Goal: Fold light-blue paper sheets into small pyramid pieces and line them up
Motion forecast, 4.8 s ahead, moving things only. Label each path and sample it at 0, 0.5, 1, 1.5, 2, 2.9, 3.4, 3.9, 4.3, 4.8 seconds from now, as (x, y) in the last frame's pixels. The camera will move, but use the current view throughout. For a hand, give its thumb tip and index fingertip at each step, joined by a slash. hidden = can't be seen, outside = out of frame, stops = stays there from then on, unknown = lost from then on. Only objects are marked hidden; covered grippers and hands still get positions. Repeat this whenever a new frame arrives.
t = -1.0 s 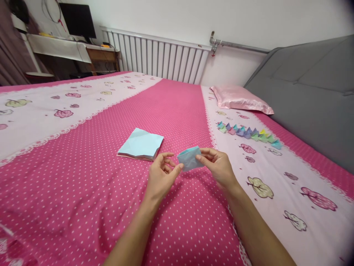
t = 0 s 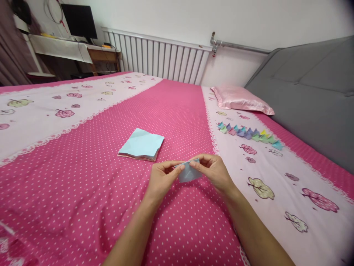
light-blue folded paper: (189, 172) (189, 172) (191, 172) (188, 166) (189, 159) (193, 160) (215, 145) (211, 145) (212, 145) (210, 143)
left hand: (186, 166)/(187, 163) (185, 166)/(187, 166) (183, 162)/(184, 165) (182, 162)/(182, 163) (190, 169)/(191, 176) (182, 168)/(184, 168) (213, 143)/(207, 135) (212, 150)/(216, 142) (212, 146)/(214, 144) (207, 141)/(211, 141)
right hand: (191, 164)/(189, 163) (193, 160)/(188, 163) (195, 157)/(189, 159) (191, 167)/(187, 159) (192, 162)/(190, 156) (196, 159)/(194, 155) (223, 146)/(215, 139) (218, 147)/(211, 136) (215, 147)/(208, 136) (214, 148)/(213, 135)

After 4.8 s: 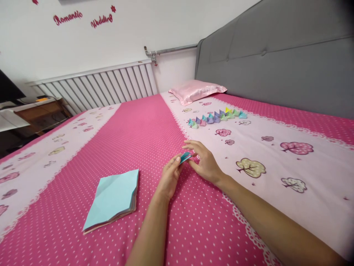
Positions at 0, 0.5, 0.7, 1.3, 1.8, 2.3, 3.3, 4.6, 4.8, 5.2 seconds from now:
light-blue folded paper: (185, 157) (183, 156) (182, 155) (181, 156) (186, 158) (180, 160) (182, 168) (179, 167) (178, 166) (182, 150)
left hand: (180, 158)/(186, 154) (184, 161)/(187, 154) (181, 159)/(184, 155) (179, 160)/(183, 157) (182, 161)/(186, 157) (178, 157)/(182, 156) (185, 172)/(181, 161) (164, 158)/(164, 163) (156, 157)/(159, 159) (157, 158)/(161, 161)
right hand: (192, 159)/(183, 149) (190, 160)/(188, 152) (190, 161)/(187, 152) (190, 160)/(186, 155) (191, 161)/(188, 154) (191, 162)/(184, 164) (189, 166)/(186, 165) (190, 187)/(183, 161) (191, 174)/(181, 162) (194, 152)/(190, 150)

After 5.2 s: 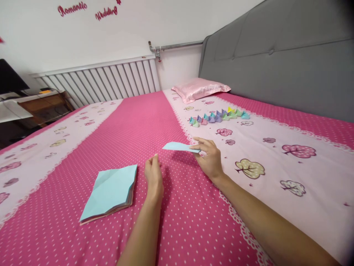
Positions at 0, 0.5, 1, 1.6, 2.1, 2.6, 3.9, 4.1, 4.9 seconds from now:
light-blue folded paper: (180, 147) (170, 154) (171, 150) (173, 150) (168, 148) (169, 146) (176, 148) (177, 150) (173, 148)
left hand: (155, 155)/(159, 158) (165, 153)/(167, 148) (168, 152)/(174, 150) (180, 159)/(180, 158) (175, 156)/(173, 161) (173, 157)/(173, 157) (180, 160)/(177, 148) (179, 158)/(177, 148) (173, 155)/(173, 156)
right hand: (193, 150)/(188, 147) (185, 160)/(178, 162) (181, 160)/(181, 158) (182, 159)/(185, 154) (185, 154)/(186, 153) (186, 154)/(186, 153) (184, 156)/(186, 157) (184, 156)/(190, 154) (182, 158)/(183, 154)

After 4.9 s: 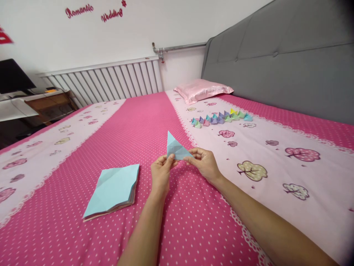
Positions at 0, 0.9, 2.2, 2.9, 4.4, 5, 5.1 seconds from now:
light-blue folded paper: (176, 149) (184, 159) (193, 160) (184, 164) (183, 173) stops
left hand: (175, 155)/(175, 156) (177, 154)/(178, 164) (190, 160)/(189, 153) (181, 164)/(183, 154) (176, 177)/(175, 170) (169, 175)/(169, 177) (169, 172)/(170, 174)
right hand: (184, 158)/(185, 155) (190, 151)/(186, 150) (187, 162)/(186, 154) (190, 160)/(182, 156) (192, 172)/(188, 171) (198, 170)/(196, 173) (196, 169)/(192, 167)

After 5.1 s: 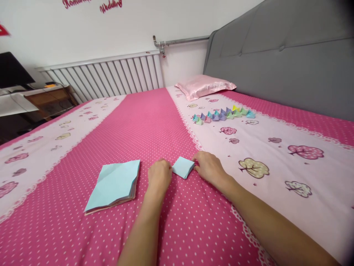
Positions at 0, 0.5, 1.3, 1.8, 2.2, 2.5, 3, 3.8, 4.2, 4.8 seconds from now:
light-blue folded paper: (183, 168) (184, 168) (183, 168) (182, 168) (183, 167) (183, 168) (182, 167) (179, 157) stops
left hand: (170, 168)/(170, 170) (173, 171)/(183, 169) (173, 169)/(178, 167) (174, 165)/(175, 162) (177, 168)/(178, 164) (172, 170)/(178, 165) (169, 174)/(177, 165) (179, 161)/(177, 159) (183, 163)/(183, 163) (184, 164)/(183, 164)
right hand: (196, 165)/(193, 164) (191, 169)/(181, 163) (189, 166)/(184, 163) (187, 165)/(185, 163) (188, 166)/(185, 163) (194, 166)/(185, 164) (195, 169)/(182, 162) (183, 160)/(182, 158) (184, 159)/(184, 150) (188, 157)/(184, 153)

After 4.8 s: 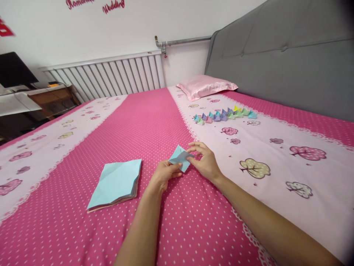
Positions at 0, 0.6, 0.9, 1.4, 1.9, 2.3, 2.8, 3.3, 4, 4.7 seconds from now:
left hand: (185, 164)/(184, 163) (187, 165)/(186, 161) (184, 159)/(184, 157) (185, 160)/(185, 163) (180, 155)/(181, 162) (178, 153)/(182, 158) (183, 159)/(180, 156) (182, 161)/(179, 157) (182, 157)/(181, 155) (184, 159)/(183, 162)
right hand: (189, 156)/(186, 152) (184, 158)/(186, 155) (184, 158)/(188, 146) (186, 157)/(188, 145) (191, 149)/(190, 144) (192, 149)/(188, 143) (186, 156)/(183, 149) (185, 159)/(182, 153) (185, 155)/(180, 154) (184, 158)/(182, 162)

